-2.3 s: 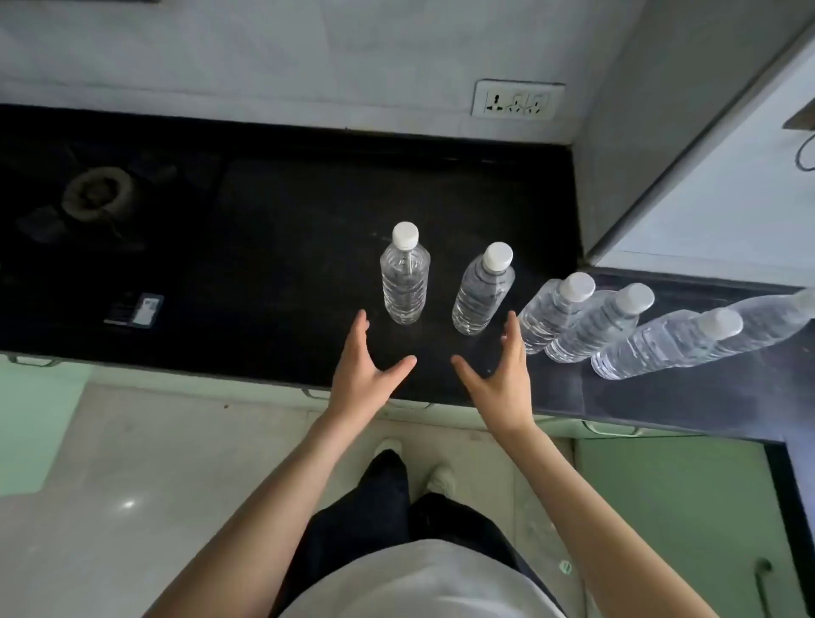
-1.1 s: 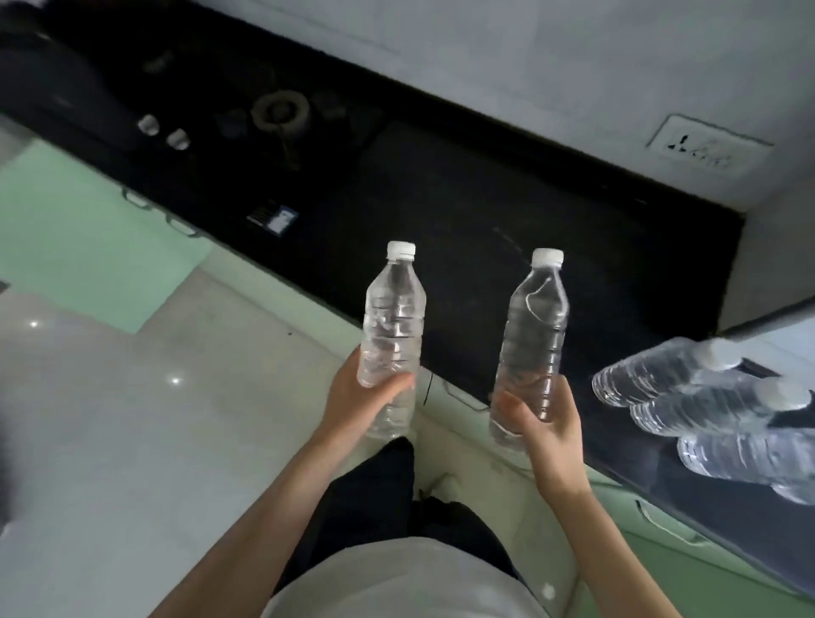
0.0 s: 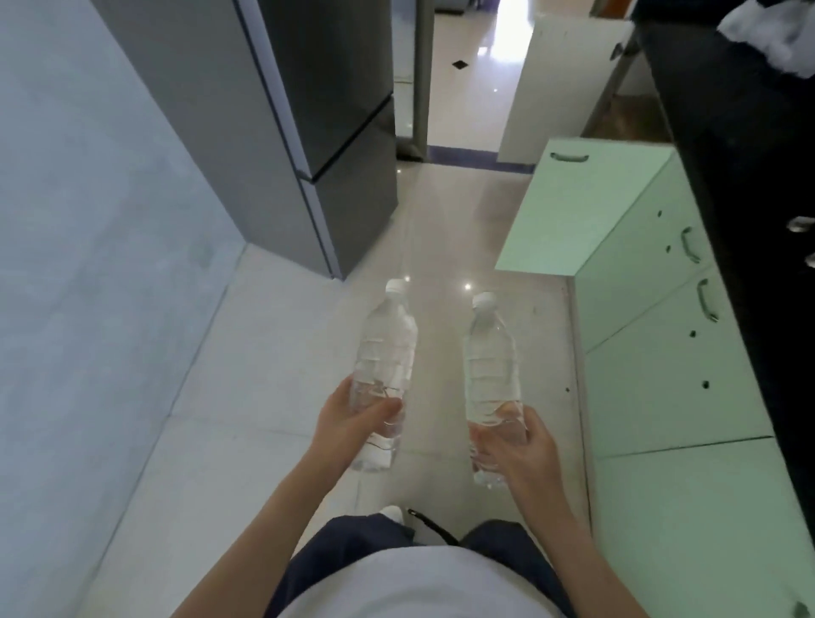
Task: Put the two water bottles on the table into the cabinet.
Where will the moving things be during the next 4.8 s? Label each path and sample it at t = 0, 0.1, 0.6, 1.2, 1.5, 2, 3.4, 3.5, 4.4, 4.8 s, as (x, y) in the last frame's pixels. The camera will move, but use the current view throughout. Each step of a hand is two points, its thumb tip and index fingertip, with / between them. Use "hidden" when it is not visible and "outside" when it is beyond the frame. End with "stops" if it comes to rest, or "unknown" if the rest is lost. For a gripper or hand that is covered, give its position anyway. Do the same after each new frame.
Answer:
clear water bottle with white cap: (383, 376) (363, 339) (427, 162) (422, 37) outside outside (579, 165) (581, 172) (588, 186) (594, 185)
clear water bottle with white cap: (492, 389) (478, 356) (504, 168) (480, 66) (494, 13) outside (582, 192) (584, 199) (589, 200) (596, 204)
left hand: (398, 406)/(388, 392) (384, 370)/(371, 358) (435, 194)/(425, 195) (430, 75)/(424, 69) (440, 14)/(435, 10) outside (570, 180)/(570, 178) (573, 186)/(573, 183) (582, 197)/(591, 194) (591, 195)/(599, 191)
right hand: (471, 431)/(487, 416) (458, 397)/(475, 388) (491, 198)/(502, 195) (469, 84)/(479, 87) (479, 32)/(488, 31) outside/(552, 7) (568, 192)/(575, 197) (570, 200)/(576, 203) (581, 204)/(586, 201) (589, 206)/(593, 205)

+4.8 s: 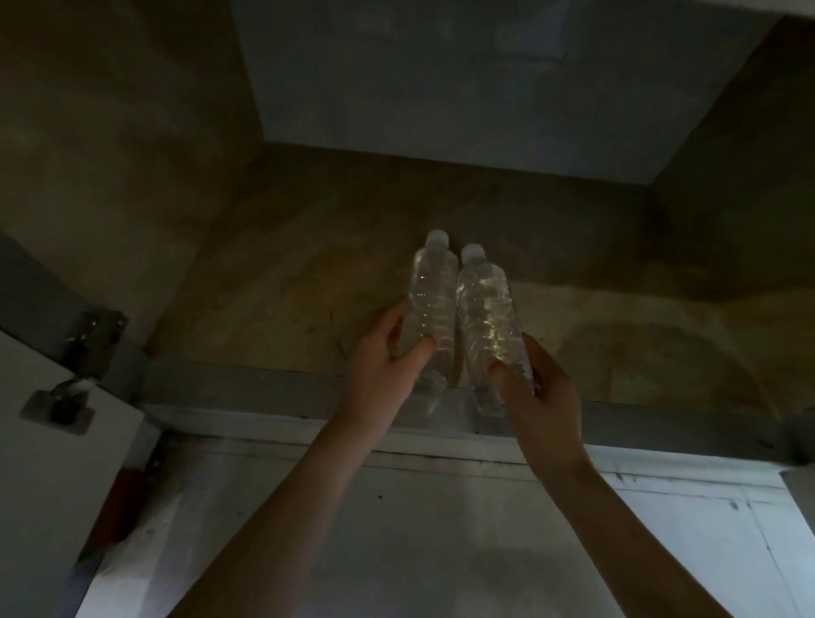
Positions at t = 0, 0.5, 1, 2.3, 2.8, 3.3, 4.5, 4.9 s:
clear water bottle with white cap: (428, 316) (462, 270) (462, 270) hidden hidden hidden hidden hidden
clear water bottle with white cap: (490, 330) (515, 311) (515, 311) hidden hidden hidden hidden hidden
left hand: (438, 336)/(437, 303) (439, 380)/(421, 347) unknown
right hand: (492, 360)/(490, 342) (526, 375)/(541, 337) unknown

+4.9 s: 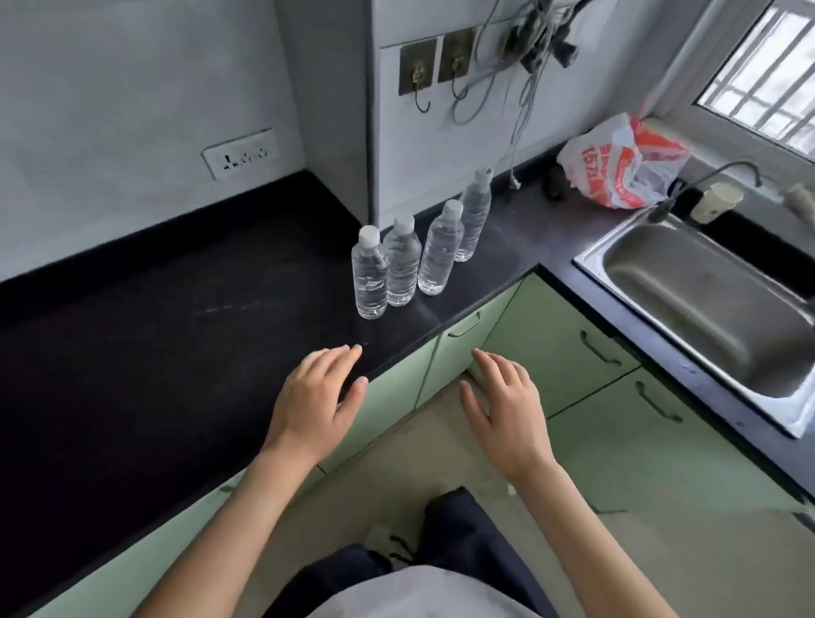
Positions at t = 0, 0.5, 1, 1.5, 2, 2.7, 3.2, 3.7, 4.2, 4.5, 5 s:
clear water bottle with white cap: (369, 274) (369, 274) (369, 274) (367, 280) (355, 222) (328, 351) outside outside hidden hidden hidden
clear water bottle with white cap: (441, 250) (441, 250) (441, 250) (444, 248) (455, 175) (368, 272) (304, 495) outside hidden hidden hidden
left hand: (360, 376)/(355, 353) (399, 317)/(362, 305) (391, 304)/(352, 297) (391, 300)/(363, 294) (382, 253)/(357, 248) (359, 360)/(340, 374) outside outside unknown
right hand: (466, 382)/(476, 355) (462, 292)/(470, 261) (434, 284)/(439, 258) (432, 278)/(439, 265) (447, 219)/(450, 199) (384, 311)/(381, 293) (352, 510)/(329, 490) outside outside unknown

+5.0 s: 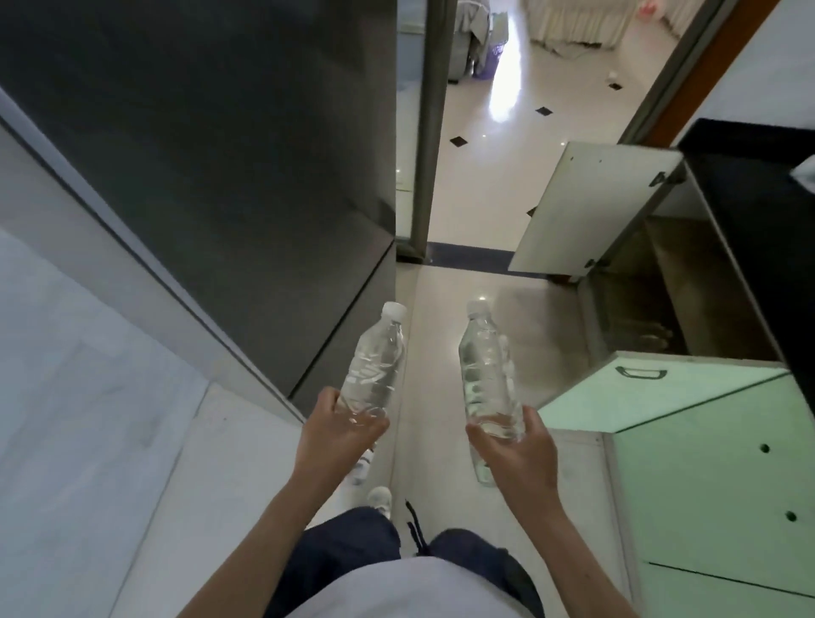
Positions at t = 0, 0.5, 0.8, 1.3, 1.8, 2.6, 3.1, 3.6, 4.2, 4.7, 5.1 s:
clear water bottle with white cap: (372, 385) (474, 206) (567, 121) (643, 110) (689, 138) (611, 291) (604, 301) (608, 301) (616, 302) (616, 300) (628, 302)
clear water bottle with white cap: (488, 389) (551, 236) (632, 161) (682, 164) (710, 192) (617, 342) (616, 352) (619, 351) (625, 349) (625, 350) (638, 348)
left hand: (385, 419)/(358, 408) (471, 249)/(452, 238) (557, 168)/(541, 158) (617, 151)/(612, 142) (652, 173)/(649, 166) (591, 308)/(593, 299) (593, 317)/(592, 312) (602, 315)/(597, 312) (608, 316)/(616, 310) (596, 315)/(607, 305) (612, 317)/(623, 309)
right hand: (469, 426)/(491, 412) (529, 259)/(547, 256) (605, 181)/(623, 178) (653, 173)/(665, 175) (677, 193)/(690, 206) (599, 342)/(611, 348) (599, 351)/(608, 353) (606, 351)/(602, 352) (611, 343)/(624, 356) (604, 348)/(621, 359) (618, 347)/(634, 355)

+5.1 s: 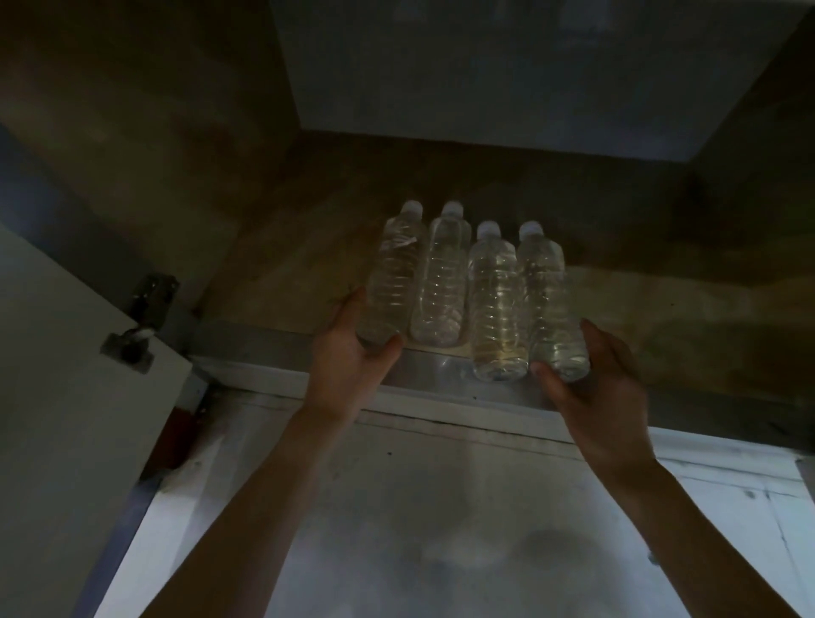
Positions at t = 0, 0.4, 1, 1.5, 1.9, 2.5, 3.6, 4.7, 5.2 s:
clear water bottle with white cap: (393, 274) (420, 228) (420, 228) (420, 228) (420, 228) hidden hidden hidden hidden
clear water bottle with white cap: (550, 302) (578, 292) (578, 292) (578, 292) (578, 292) hidden hidden hidden hidden
left hand: (400, 336)/(378, 292) (392, 349)/(370, 317) unknown
right hand: (536, 361)/(564, 321) (559, 364)/(591, 328) unknown

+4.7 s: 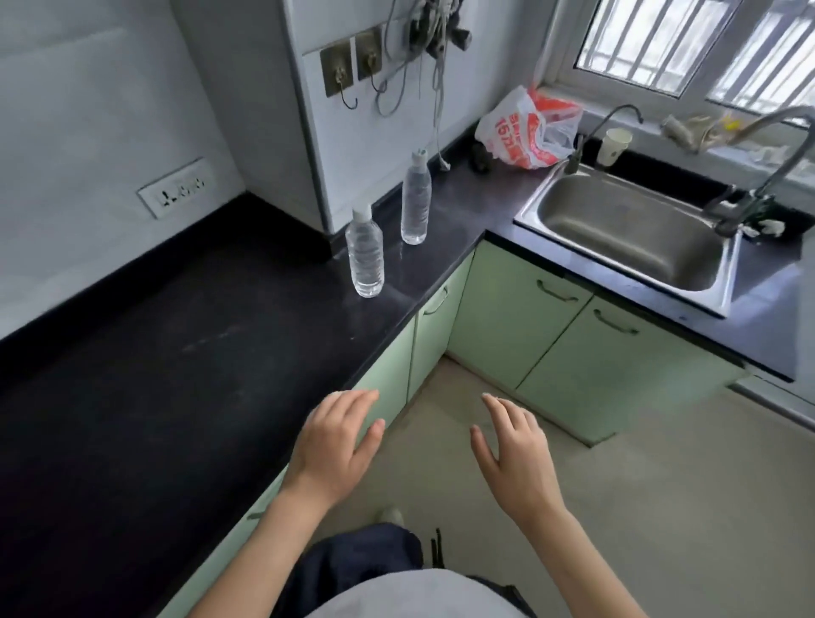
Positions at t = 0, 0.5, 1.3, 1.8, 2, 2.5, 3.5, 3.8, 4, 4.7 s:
clear water bottle with white cap: (365, 251) (365, 251) (365, 251) (359, 257) (360, 249) (351, 231) outside outside outside hidden
clear water bottle with green-and-white cap: (415, 199) (415, 199) (415, 199) (415, 201) (420, 202) (386, 179) outside outside outside hidden
left hand: (377, 416)/(373, 398) (364, 287)/(353, 282) (388, 268)/(348, 271) (385, 264)/(351, 265) (389, 260)/(366, 261) (380, 240)/(357, 241) outside outside outside unknown
right hand: (477, 426)/(486, 399) (442, 282)/(448, 259) (424, 225)/(423, 204) (411, 224)/(413, 212) (415, 229)/(416, 217) (399, 212)/(391, 194) outside outside outside unknown

